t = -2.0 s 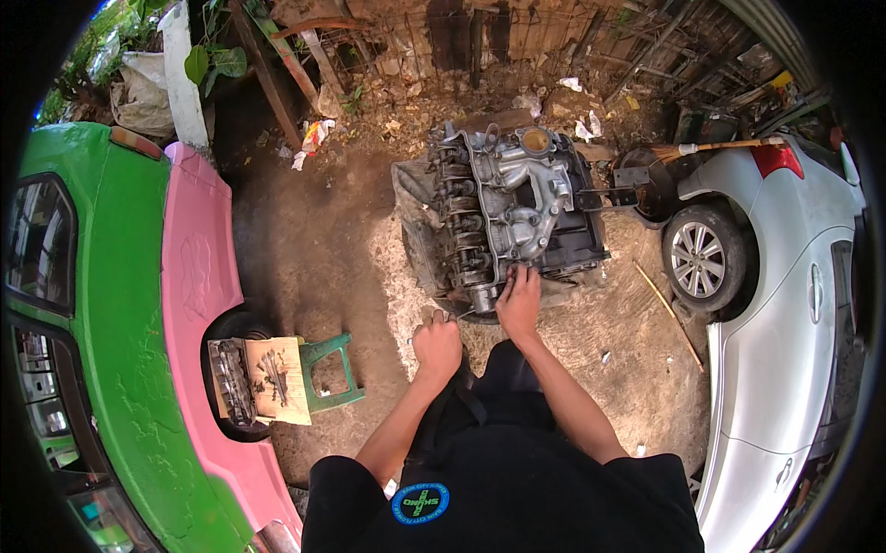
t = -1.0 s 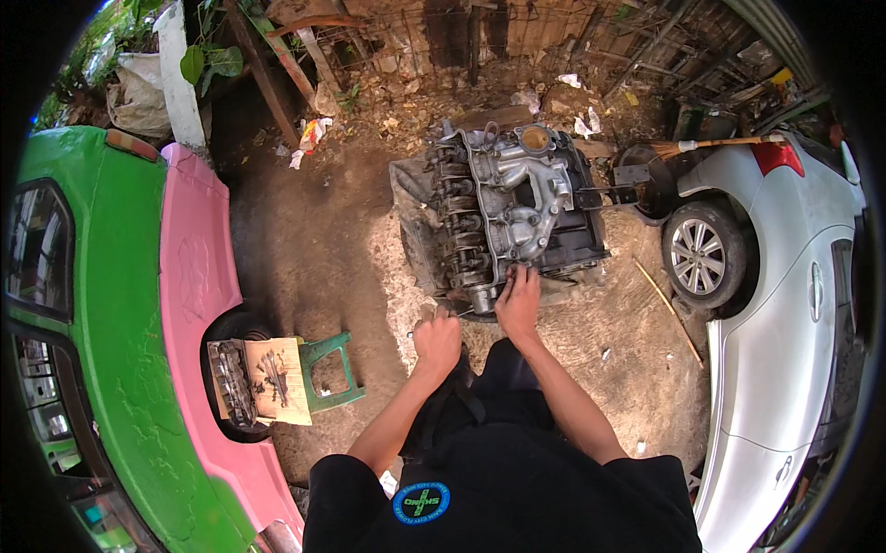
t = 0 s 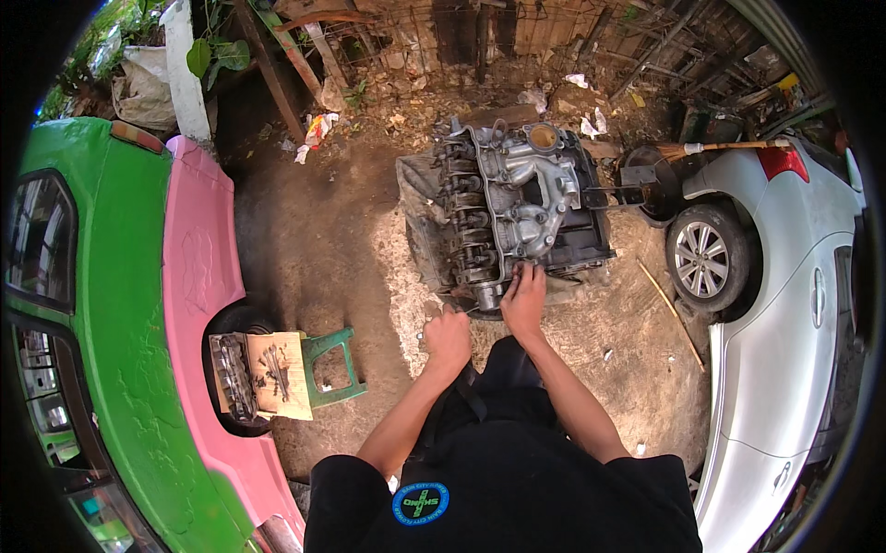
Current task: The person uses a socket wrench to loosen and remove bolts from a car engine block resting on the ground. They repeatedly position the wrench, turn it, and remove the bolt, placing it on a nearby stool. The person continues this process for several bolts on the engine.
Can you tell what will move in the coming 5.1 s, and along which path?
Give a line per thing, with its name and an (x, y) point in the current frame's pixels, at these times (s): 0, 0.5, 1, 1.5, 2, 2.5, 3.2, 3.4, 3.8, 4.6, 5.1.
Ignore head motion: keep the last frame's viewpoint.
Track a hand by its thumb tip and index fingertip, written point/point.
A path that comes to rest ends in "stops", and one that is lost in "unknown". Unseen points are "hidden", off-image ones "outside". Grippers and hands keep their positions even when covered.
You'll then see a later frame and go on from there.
left hand: (455, 331)/(454, 326) (453, 334)/(453, 325) (438, 322)/(444, 315) (477, 316)/(482, 315) (472, 299)/(474, 304) (471, 298)/(473, 303) (472, 296)/(474, 294) stops

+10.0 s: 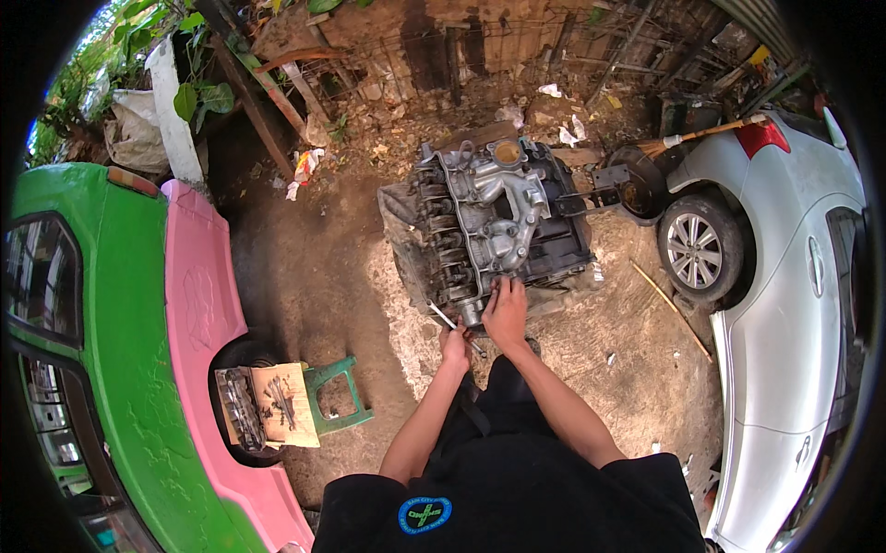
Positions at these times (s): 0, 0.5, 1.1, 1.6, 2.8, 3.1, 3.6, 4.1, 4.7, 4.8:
right hand: (495, 294)/(498, 283) (495, 293)/(499, 279) (493, 305)/(501, 277) (495, 304)/(501, 278) (496, 303)/(501, 278) (496, 303)/(501, 278) (493, 306)/(497, 281) (503, 330)/(493, 312) stops

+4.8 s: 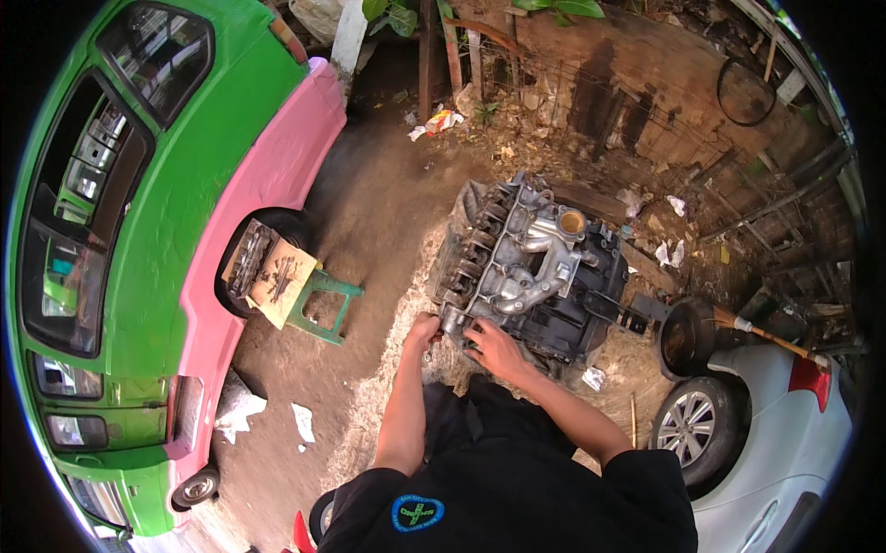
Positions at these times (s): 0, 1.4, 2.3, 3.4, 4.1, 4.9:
silver ring wrench: hidden (333, 386) (251, 341) (252, 302) (241, 309) (315, 383)
small dark bolt: hidden (343, 381) (272, 317) (299, 275) hidden hidden
left hand: (438, 323)/(443, 324) (335, 382)/(342, 387) (252, 338)/(258, 340) (253, 301)/(256, 303) (242, 303)/(248, 307) (314, 380)/(321, 379)
right hand: (468, 352)/(468, 335) (349, 386)/(345, 379) (273, 318)/(273, 323) (297, 274)/(301, 276) (284, 314)/(284, 323) (336, 412)/(339, 412)

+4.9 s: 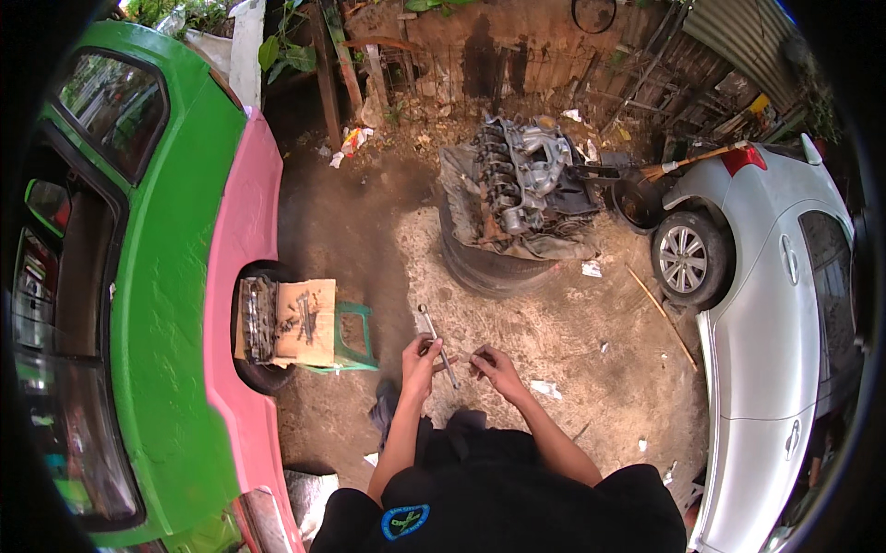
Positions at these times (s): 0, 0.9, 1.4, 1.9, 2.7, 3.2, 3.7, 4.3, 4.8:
silver ring wrench: (438, 344) (544, 261) (532, 246) (528, 244) (532, 240) (534, 235) (528, 245) stops
left hand: (438, 340)/(440, 339) (518, 265)/(523, 264) (542, 287)/(546, 281) (559, 301)/(560, 295) (531, 315)/(533, 309) (512, 264)/(516, 260) (513, 259)/(517, 255) (514, 262)/(519, 258) (517, 268)/(521, 262)
right hand: (473, 357)/(472, 361) (552, 266)/(546, 273) (538, 245)/(534, 247) (533, 245)/(529, 246) (538, 242)/(535, 239) (540, 234)/(537, 238) (534, 248)/(532, 245) stops

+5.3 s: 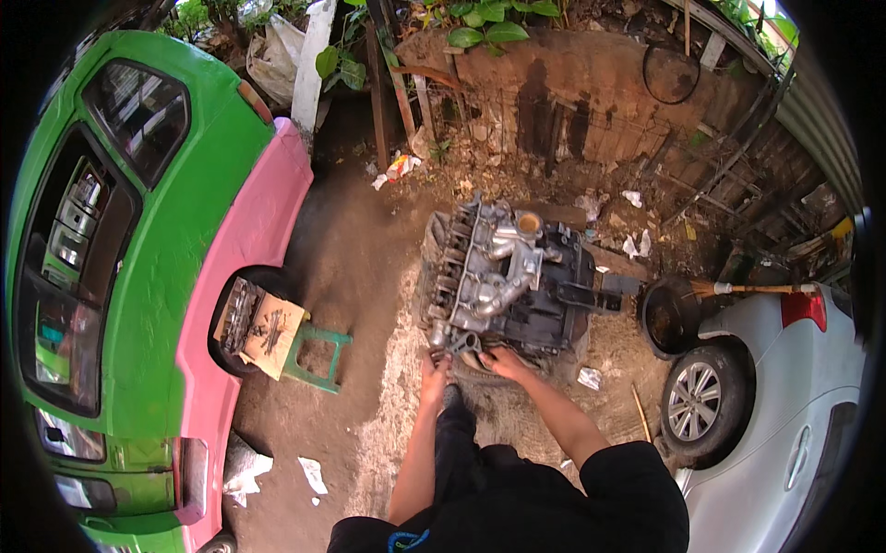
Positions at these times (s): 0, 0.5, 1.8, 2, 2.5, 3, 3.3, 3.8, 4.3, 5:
silver ring wrench: (479, 353) (479, 358) (489, 364) (490, 362) (487, 360) (489, 359) (488, 359) (485, 361) (486, 363) (490, 369)
left hand: (451, 356)/(440, 347) (471, 355)/(425, 331) (439, 335)/(450, 336) (439, 334)/(451, 334) (445, 348)/(448, 341) (455, 351)/(447, 343) (454, 354)/(446, 347) (447, 356)/(444, 347) (455, 358)/(449, 351) (458, 361)/(462, 352)
right hand: (477, 355)/(488, 362) (477, 357)/(491, 372) (493, 366)/(488, 371) (494, 362)/(490, 366) (492, 360)/(489, 365) (492, 359)/(491, 363) (492, 359)/(491, 363) (490, 363)/(487, 359) (490, 361)/(488, 360) (482, 365)/(480, 367)

